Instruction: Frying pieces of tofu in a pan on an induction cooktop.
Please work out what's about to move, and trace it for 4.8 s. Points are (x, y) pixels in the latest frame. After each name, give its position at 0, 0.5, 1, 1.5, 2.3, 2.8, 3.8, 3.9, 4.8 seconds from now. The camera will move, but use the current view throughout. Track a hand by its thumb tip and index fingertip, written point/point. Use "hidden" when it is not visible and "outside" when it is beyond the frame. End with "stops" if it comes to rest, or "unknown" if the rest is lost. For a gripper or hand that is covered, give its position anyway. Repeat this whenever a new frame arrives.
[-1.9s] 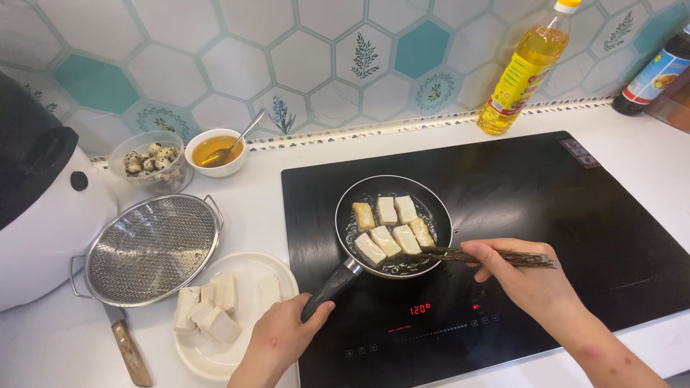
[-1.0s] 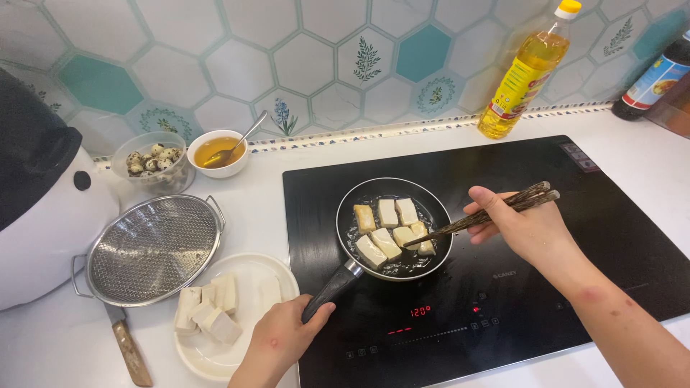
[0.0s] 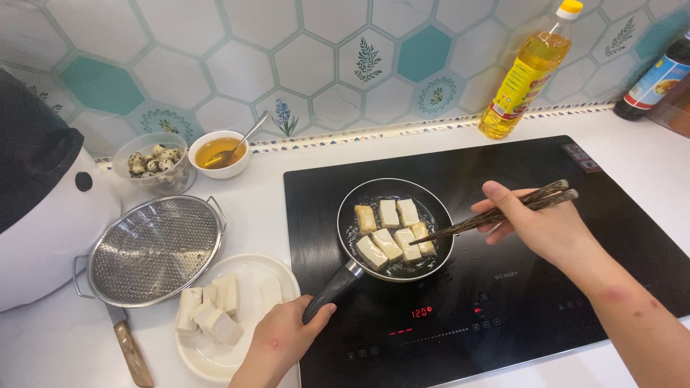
dark wooden chopsticks: (494, 216) (476, 207) (453, 176) (447, 164) (453, 233) (459, 242) (438, 265) (441, 266) (466, 253)
right hand: (487, 189)/(479, 211) (471, 204)/(468, 205) (451, 172)/(448, 175) (440, 155)/(445, 165) (446, 240)/(439, 232) (458, 242)/(445, 239) (428, 264)/(416, 258) (435, 272)/(424, 258) (479, 235)/(459, 244)

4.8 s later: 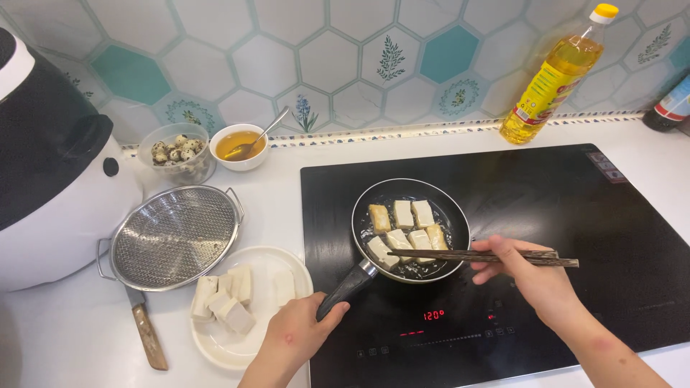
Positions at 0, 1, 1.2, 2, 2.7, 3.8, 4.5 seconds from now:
dark wooden chopsticks: (483, 257) (481, 249) (484, 252) (470, 262) (476, 260) (471, 264) (466, 267)
left hand: (346, 307)/(326, 319) (393, 321)/(398, 293) (337, 304)/(335, 278) (383, 323)/(393, 300) (390, 330)/(402, 301) (337, 316)/(327, 287) (337, 316)/(329, 283)
right hand: (497, 239)/(476, 248) (483, 238)/(468, 243) (484, 245)/(471, 244) (457, 264)/(454, 258) (466, 262)/(458, 254) (469, 257)/(461, 260) (457, 270)/(452, 258)

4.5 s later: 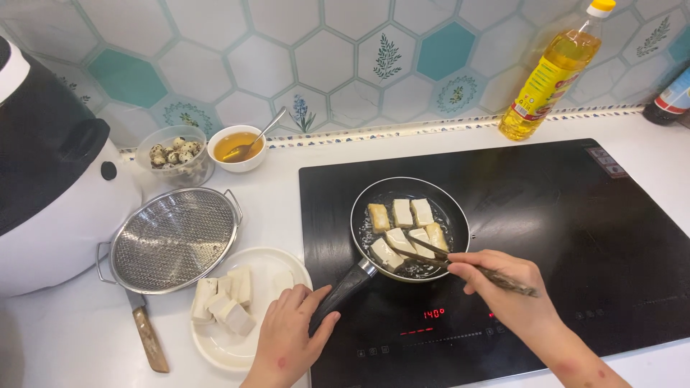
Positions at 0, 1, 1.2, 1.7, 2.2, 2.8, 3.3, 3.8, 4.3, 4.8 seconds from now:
dark wooden chopsticks: (466, 266) (483, 254) (487, 252) (472, 262) (471, 250) (474, 248) (477, 273) (475, 260) (456, 258) (438, 259)
tofu piece: (387, 254) (386, 252) (387, 251) (385, 249) (383, 248) (380, 249) (381, 252) (378, 254) (381, 247) (376, 240)
right hand: (457, 270)/(452, 258) (479, 242)/(471, 242) (482, 248)/(471, 244) (461, 268)/(450, 255) (472, 235)/(456, 239) (480, 229)/(460, 238) (469, 267)/(458, 265) (498, 239)/(475, 253) (447, 262)/(439, 253) (424, 264)/(420, 256)

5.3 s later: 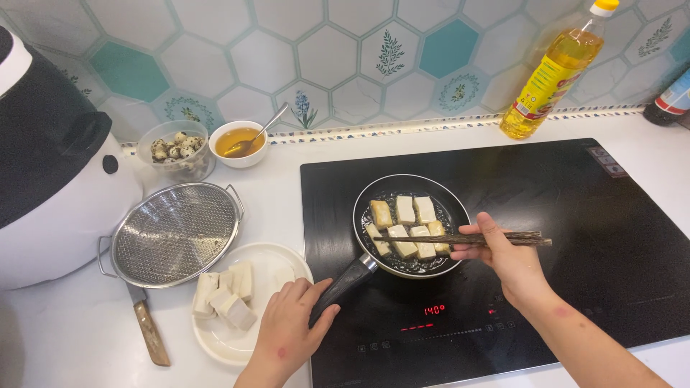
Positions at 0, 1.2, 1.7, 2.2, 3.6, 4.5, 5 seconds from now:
dark wooden chopsticks: (463, 239) (475, 222) (465, 241) (496, 261) (496, 230) stops
right hand: (484, 216)/(464, 232) (492, 194)/(471, 218) (466, 227)/(454, 230) (493, 258)/(482, 247) (501, 207)/(487, 221) (488, 217)/(480, 219) (494, 215)/(485, 220)

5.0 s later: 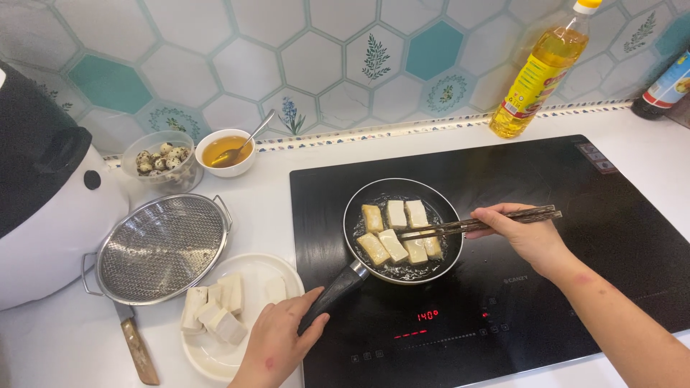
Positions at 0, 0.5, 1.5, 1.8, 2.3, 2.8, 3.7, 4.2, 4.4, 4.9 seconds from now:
dark wooden chopsticks: (480, 224) (478, 227) (474, 222) (477, 224) (470, 225) (481, 226) (471, 253) (482, 246) (497, 242) (488, 248)
right hand: (481, 214)/(472, 219) (480, 216)/(472, 221) (478, 210)/(471, 216) (479, 212)/(472, 217) (474, 214)/(467, 220) (492, 206)/(477, 217) (468, 241)/(458, 248) (519, 216)/(480, 242) (512, 218)/(489, 234) (490, 231)/(474, 238)

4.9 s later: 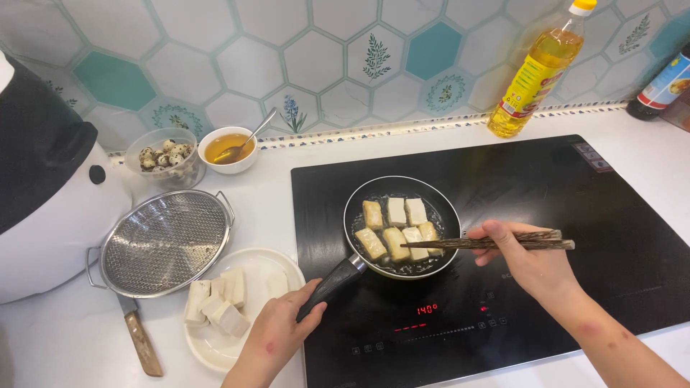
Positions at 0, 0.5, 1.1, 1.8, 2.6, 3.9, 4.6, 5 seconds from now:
dark wooden chopsticks: (487, 242) (463, 255) (440, 250) (489, 235) (459, 234) (482, 221) (480, 220) (494, 224)
right hand: (489, 226)/(474, 233) (454, 254)/(450, 247) (434, 253)/(428, 243) (484, 223)/(475, 225) (446, 236)/(441, 229) (467, 225)/(470, 219) (465, 221)/(465, 221) (482, 220)/(482, 224)

